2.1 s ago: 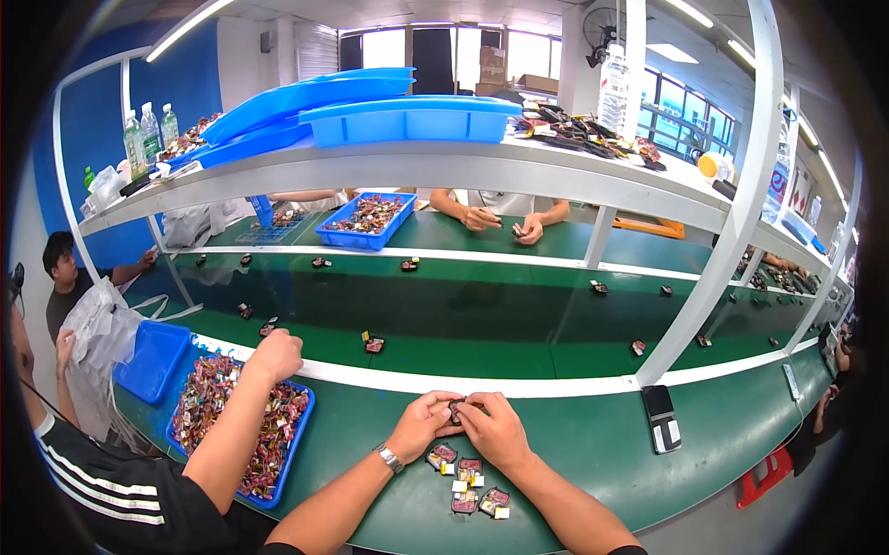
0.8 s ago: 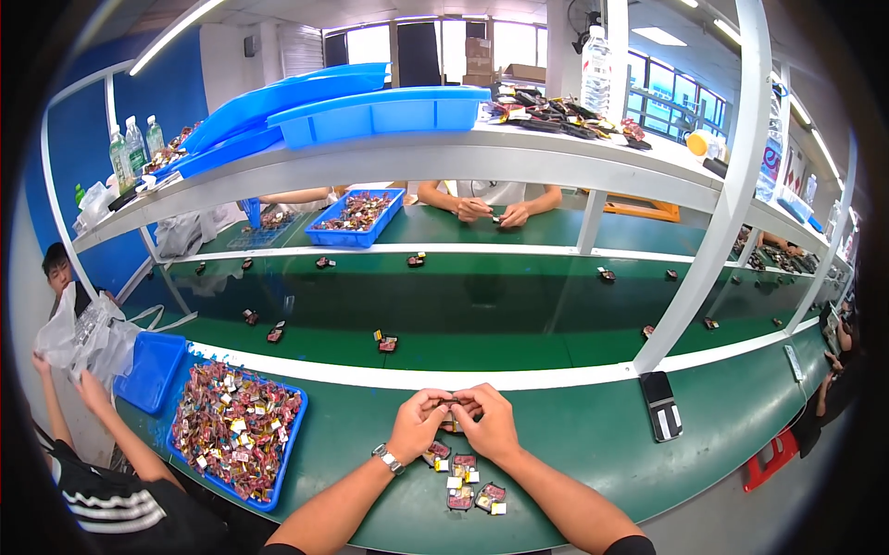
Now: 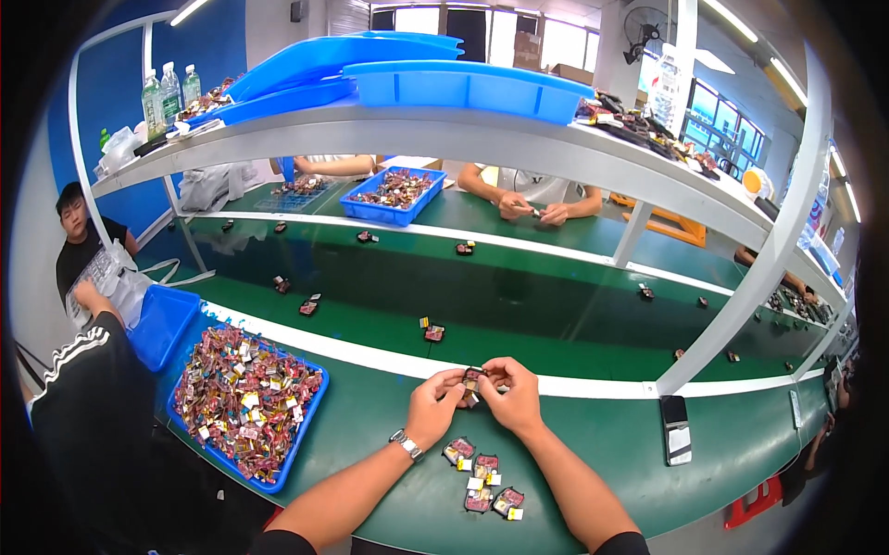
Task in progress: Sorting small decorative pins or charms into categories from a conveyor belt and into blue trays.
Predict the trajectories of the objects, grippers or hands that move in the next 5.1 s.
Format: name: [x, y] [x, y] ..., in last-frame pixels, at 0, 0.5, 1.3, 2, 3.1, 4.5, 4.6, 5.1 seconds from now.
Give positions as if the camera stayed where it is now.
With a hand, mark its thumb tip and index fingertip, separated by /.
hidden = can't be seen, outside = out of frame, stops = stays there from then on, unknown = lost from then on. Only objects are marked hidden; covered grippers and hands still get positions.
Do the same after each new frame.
small black and red circuit module: [472, 384] [471, 392] [479, 392] [626, 351] stops
small black and red circuit module: [433, 332] [433, 332] [433, 332] [433, 332] [493, 412] stops
left hand: [459, 387]/[460, 373] [455, 386]/[457, 381] [452, 384]/[452, 381] [452, 381]/[455, 377] [463, 400]/[476, 381] [464, 407]/[474, 392] stops
right hand: [483, 375]/[487, 367] [471, 388]/[477, 380] [466, 393]/[470, 383] [484, 342]/[508, 331] [479, 412]/[481, 399] [477, 417]/[477, 412] [478, 414]/[477, 408] [473, 411]/[471, 402]

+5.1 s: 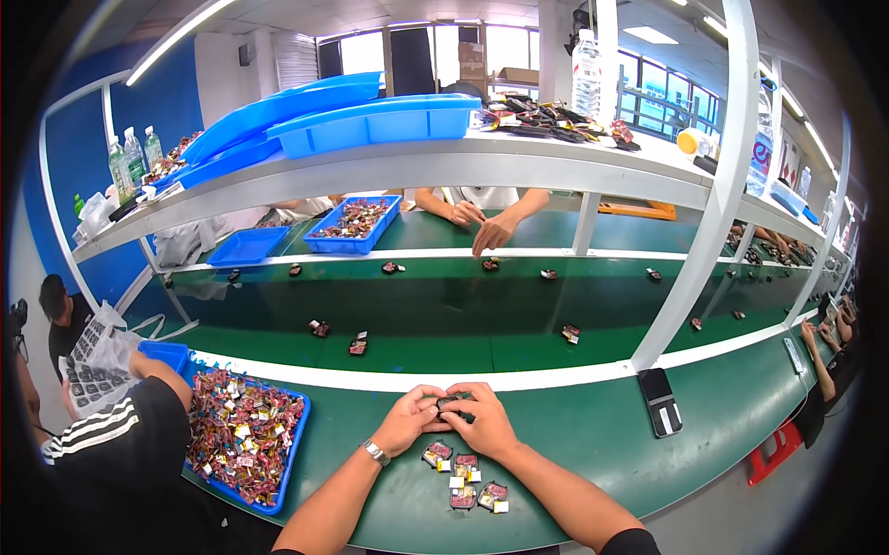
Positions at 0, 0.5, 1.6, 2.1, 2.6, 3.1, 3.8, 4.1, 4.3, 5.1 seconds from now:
small black and red circuit module: [446, 407] [442, 403] [439, 400] [439, 404] [445, 408] [446, 413] [481, 373] [499, 340] [537, 342] [537, 342]
small black and red circuit module: [358, 345] [358, 345] [358, 345] [358, 345] [358, 345] [358, 345] [358, 345] [358, 345] [358, 345] [417, 438]
left hand: [437, 406]/[443, 396] [433, 405]/[439, 394] [433, 402]/[437, 391] [434, 403]/[438, 391] [437, 401]/[441, 392] [441, 407]/[443, 395] [436, 402]/[436, 387] [439, 401]/[440, 395] [451, 396]/[451, 391] [453, 394]/[467, 407]
right hand: [449, 415]/[446, 407] [442, 417]/[438, 407] [446, 410]/[446, 401] [449, 408]/[446, 399] [448, 403]/[450, 391] [449, 403]/[453, 395] [480, 369]/[485, 363] [502, 334]/[507, 324] [442, 355]/[464, 337] [472, 432]/[468, 402]

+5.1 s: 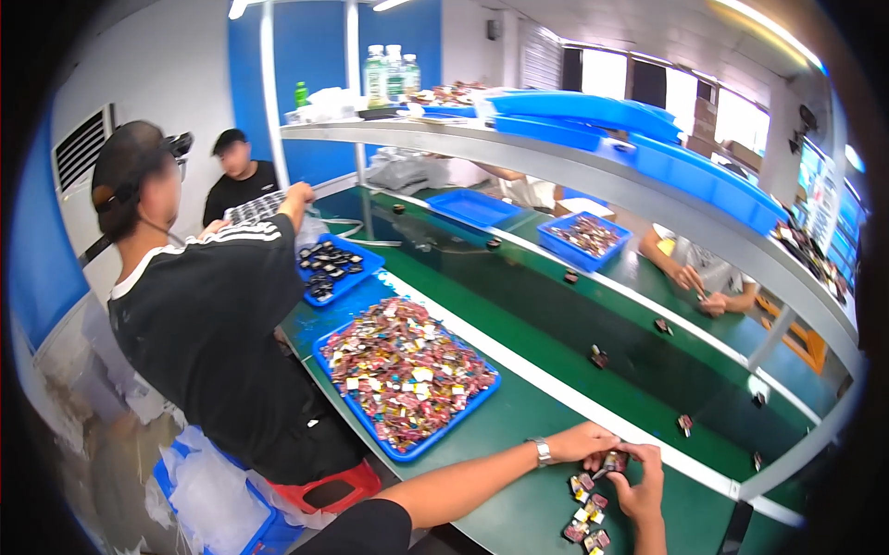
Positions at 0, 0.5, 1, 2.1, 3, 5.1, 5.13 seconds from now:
small black and red circuit module: [613, 462] [677, 443] [680, 449] [664, 448] [656, 449] [638, 442] [637, 443]
left hand: [614, 436]/[614, 453] [600, 441]/[610, 428] [602, 443]/[613, 433] [598, 455]/[611, 439] [597, 448]/[607, 438] [600, 441]/[609, 431] [600, 441]/[609, 431]
right hand: [611, 476]/[628, 449] [616, 456]/[630, 437] [615, 456]/[619, 442] [611, 459]/[616, 454] [605, 461]/[609, 453] [611, 452]/[617, 443] [612, 452]/[618, 444]

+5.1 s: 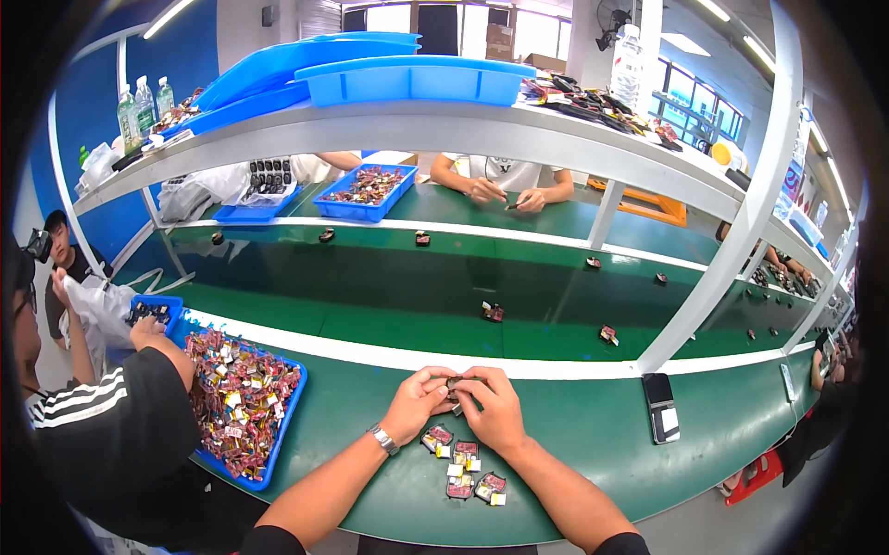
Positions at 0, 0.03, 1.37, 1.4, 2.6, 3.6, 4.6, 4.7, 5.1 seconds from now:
small black and red circuit module: [456, 388] [454, 389] [487, 396] [491, 396] [615, 338] stops
small black and red circuit module: [493, 312] [493, 312] [493, 312] [493, 312] [545, 314] [467, 400] [472, 402] stops
left hand: [446, 387]/[452, 374] [446, 387]/[452, 374] [443, 391]/[450, 378] [444, 392]/[450, 379] [443, 389]/[450, 381] [446, 389]/[458, 376] [449, 399]/[460, 383] [450, 399]/[461, 383] [453, 405]/[463, 386]
right hand: [461, 395]/[460, 385] [461, 395]/[461, 385] [463, 390]/[465, 380] [462, 390]/[465, 379] [536, 328]/[552, 302] [462, 402]/[463, 379] [470, 408]/[466, 398] stops

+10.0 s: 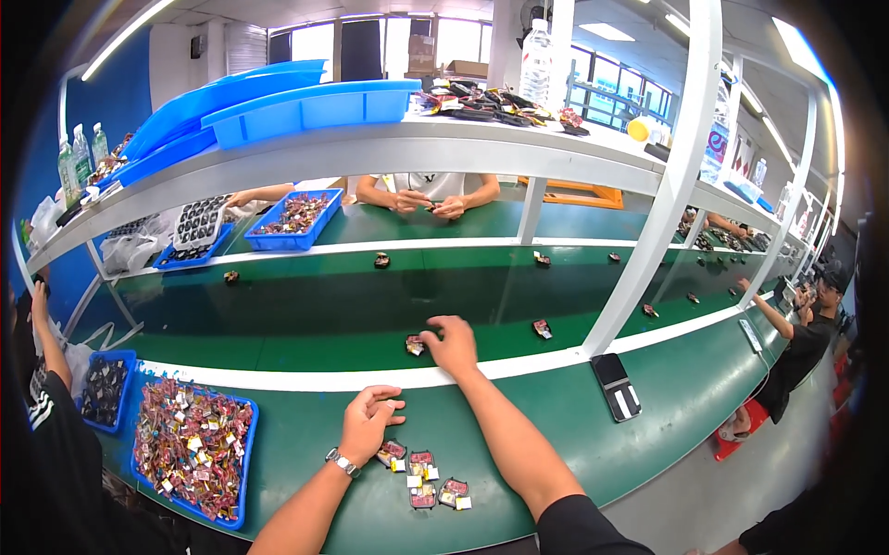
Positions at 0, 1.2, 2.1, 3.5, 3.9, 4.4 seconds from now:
small black and red circuit module: [542, 329] [542, 308] [551, 334] stops
small black and red circuit module: [392, 454] [392, 454] [391, 455] [406, 411] stops
left hand: [391, 405]/[394, 393] [390, 409]/[393, 400] [378, 397]/[383, 391] [400, 416]/[409, 397] stops
right hand: [430, 335]/[436, 325] [532, 320]/[545, 297] [401, 441]/[395, 428] [417, 419]/[413, 412] [415, 425]/[412, 420] [410, 420]/[406, 411]

